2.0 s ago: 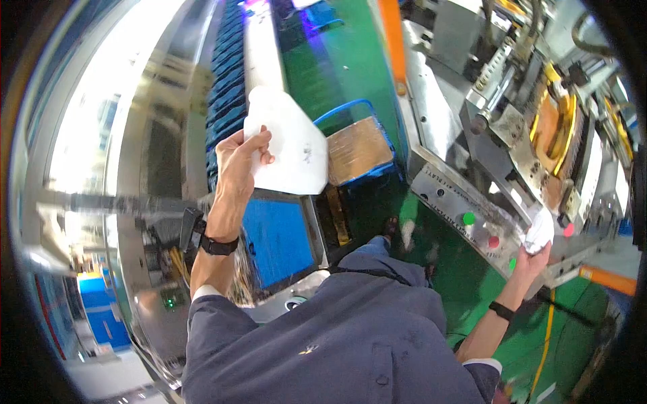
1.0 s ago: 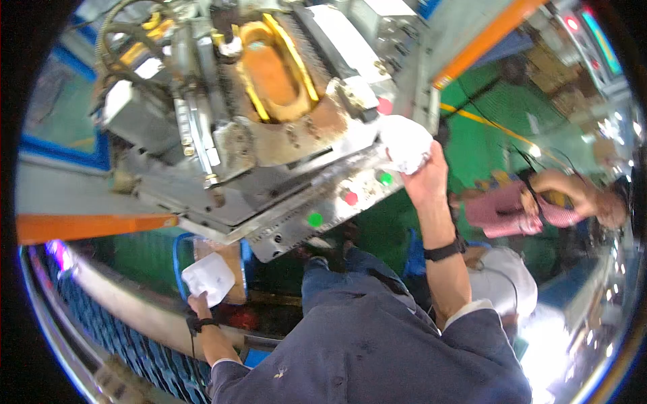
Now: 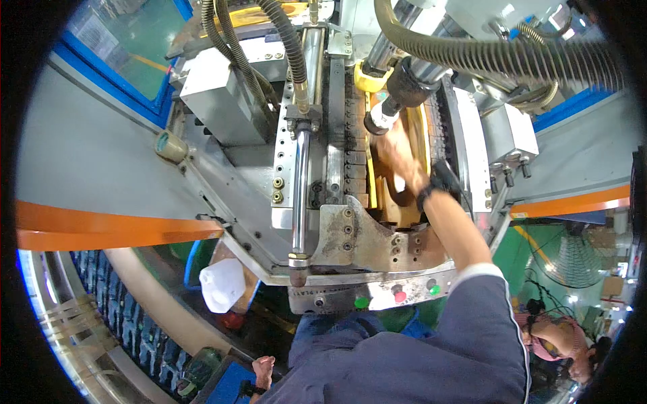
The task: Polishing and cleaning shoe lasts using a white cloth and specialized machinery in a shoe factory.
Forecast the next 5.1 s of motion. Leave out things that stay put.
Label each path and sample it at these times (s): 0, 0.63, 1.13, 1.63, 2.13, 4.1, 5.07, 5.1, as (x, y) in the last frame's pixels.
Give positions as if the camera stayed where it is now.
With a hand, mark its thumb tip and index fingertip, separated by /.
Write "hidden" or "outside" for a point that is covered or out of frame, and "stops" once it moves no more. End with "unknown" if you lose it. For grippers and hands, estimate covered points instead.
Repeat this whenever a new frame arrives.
large crumpled white cloth: (394, 167) (391, 147) (394, 152) (397, 157) (417, 188) (392, 161) (422, 206) (423, 215)
left hand: (269, 358)/(270, 364) (282, 360)/(287, 364) (292, 360)/(295, 361) (288, 362)/(290, 363) (292, 365)/(295, 366) (280, 369)/(282, 373) (234, 342)/(232, 341) (224, 339)/(222, 339)
right hand: (383, 137)/(383, 129) (386, 138)/(383, 132) (395, 135)/(398, 129) (397, 146)/(391, 143) (419, 169)/(408, 168) (378, 132)/(374, 123) (440, 217)/(426, 192) (442, 231)/(427, 203)

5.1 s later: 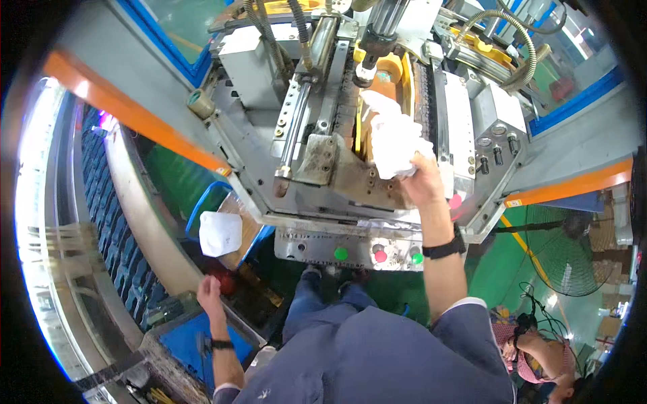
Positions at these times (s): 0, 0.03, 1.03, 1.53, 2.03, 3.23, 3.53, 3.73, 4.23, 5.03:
white plastic jug: (220, 233) (220, 233) (222, 232) (234, 278) (347, 342) (365, 317) (363, 319) (344, 323) (235, 283) (211, 237)
large crumpled white cloth: (396, 141) (396, 146) (338, 279) (374, 291) (392, 310) (389, 301) (391, 301) (387, 295) (303, 232) (429, 100)
left hand: (217, 281)/(216, 281) (208, 275)/(207, 276) (214, 234)/(212, 233) (219, 283)/(217, 280) (335, 343)/(329, 334) (374, 323)/(358, 314) (367, 325)/(350, 317) (341, 328)/(330, 324) (219, 279)/(223, 285) (201, 252)/(193, 244)
right hand: (412, 151)/(402, 132) (412, 161)/(401, 139) (339, 292)/(344, 275) (376, 302)/(381, 286) (395, 321)/(402, 302) (390, 306)/(388, 299) (391, 306)/(391, 296) (385, 304)/(387, 290) (323, 236)/(312, 227) (431, 99)/(433, 93)

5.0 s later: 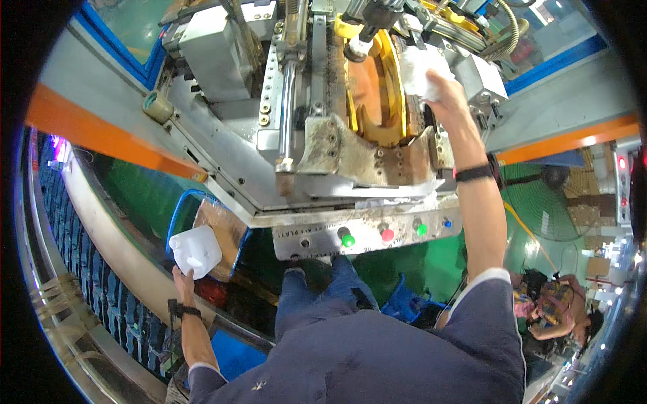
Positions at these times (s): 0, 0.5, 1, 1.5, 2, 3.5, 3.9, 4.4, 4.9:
large crumpled white cloth: (425, 71) (370, 108) (362, 89) (370, 108) (381, 132) (393, 85) (372, 45) (367, 111) (369, 108)
left hand: (190, 271)/(179, 265) (290, 346)/(288, 349) (308, 344)/(308, 344) (302, 339)/(303, 338) (290, 327)/(291, 327) (303, 342)/(305, 341) (308, 342)/(308, 341) stops
right hand: (429, 70)/(426, 64) (354, 88)/(355, 87) (363, 73)/(358, 65) (376, 109)/(372, 109) (394, 128)/(379, 125) (412, 99)/(398, 100) (372, 75)/(370, 69) (367, 98)/(361, 90) (359, 72)/(355, 58)

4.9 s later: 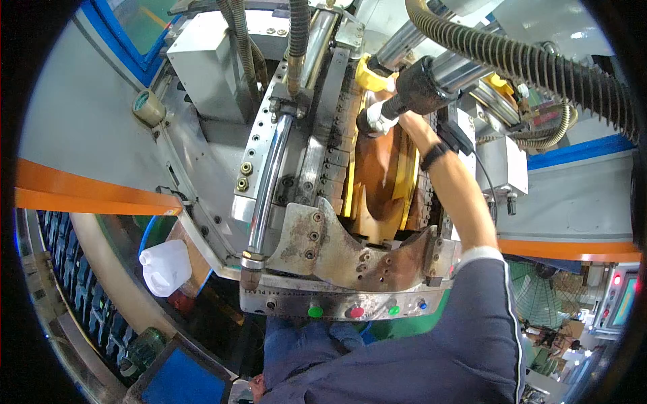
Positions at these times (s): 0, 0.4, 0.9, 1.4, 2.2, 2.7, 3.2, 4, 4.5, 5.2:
large crumpled white cloth: (373, 172) (376, 170) (379, 166) (382, 184) (366, 220) (394, 169) (414, 128) (375, 190) (412, 298) (315, 391)
left hand: (263, 373)/(264, 372) (263, 376)/(265, 375) (265, 376)/(267, 377) (264, 379)/(267, 380) (258, 363)/(260, 361) (264, 372)/(265, 372) (270, 376)/(274, 378) (262, 374)/(263, 375) (268, 356)/(254, 330) outside/(267, 384)
right hand: (372, 129)/(372, 110) (363, 146)/(362, 131) (373, 157)/(371, 142) (384, 174)/(377, 170) (388, 224)/(378, 215) (410, 123)/(408, 118) (422, 141)/(412, 137) (380, 187)/(369, 170) (441, 300)/(426, 269) (356, 383)/(331, 367)

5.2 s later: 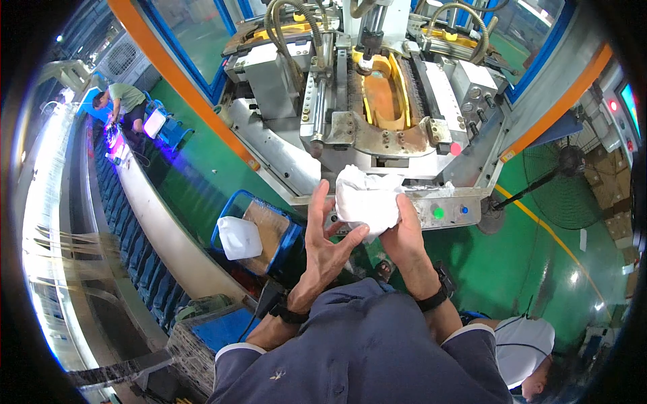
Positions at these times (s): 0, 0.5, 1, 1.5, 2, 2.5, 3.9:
large crumpled white cloth: (367, 200) (437, 199) (415, 205) (321, 280) (304, 340) (301, 331) (259, 322)
small white cloth piece: hidden hidden hidden hidden hidden outside (211, 392)
left hand: (368, 231)/(328, 186) (431, 216)/(430, 199) (393, 216)/(391, 209) (328, 298)/(316, 301) (303, 382)/(302, 373) outside (214, 400)/(203, 394)
right hand: (399, 193)/(376, 184) (445, 209)/(434, 199) (422, 206)/(415, 198) (339, 275)/(331, 269) (303, 321)/(294, 319) (281, 320)/(272, 331) (244, 305)/(234, 315)

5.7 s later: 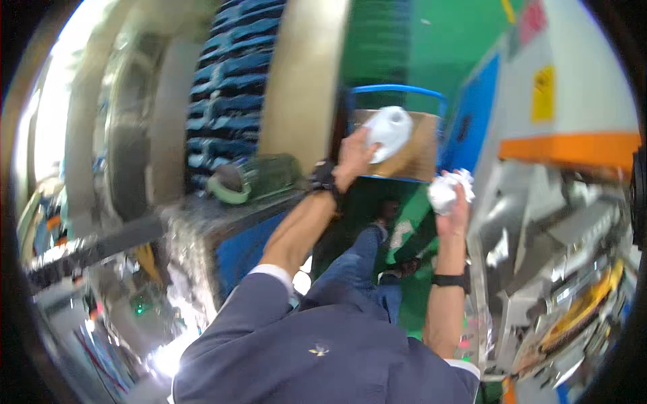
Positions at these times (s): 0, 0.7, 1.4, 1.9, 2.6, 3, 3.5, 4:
white plastic jug: (386, 133) (364, 223) (332, 326) (321, 328) (321, 307) (325, 262) (343, 212) (379, 158)
large crumpled white cloth: (450, 191) (437, 195) (344, 281) (335, 280) (353, 246) (371, 199) (397, 166) (432, 150)
left hand: (379, 145)/(371, 132) (368, 242)/(358, 228) (326, 342)/(324, 331) (320, 333)/(317, 330) (332, 299)/(320, 305) (345, 244)/(329, 251) (375, 190)/(357, 200) (373, 162)/(368, 163)
right hand: (458, 183)/(458, 172) (446, 180)/(435, 176) (343, 277)/(336, 265) (340, 275)/(332, 273) (359, 243)/(352, 235) (376, 195)/(371, 189) (403, 159)/(401, 156) (451, 145)/(440, 133)

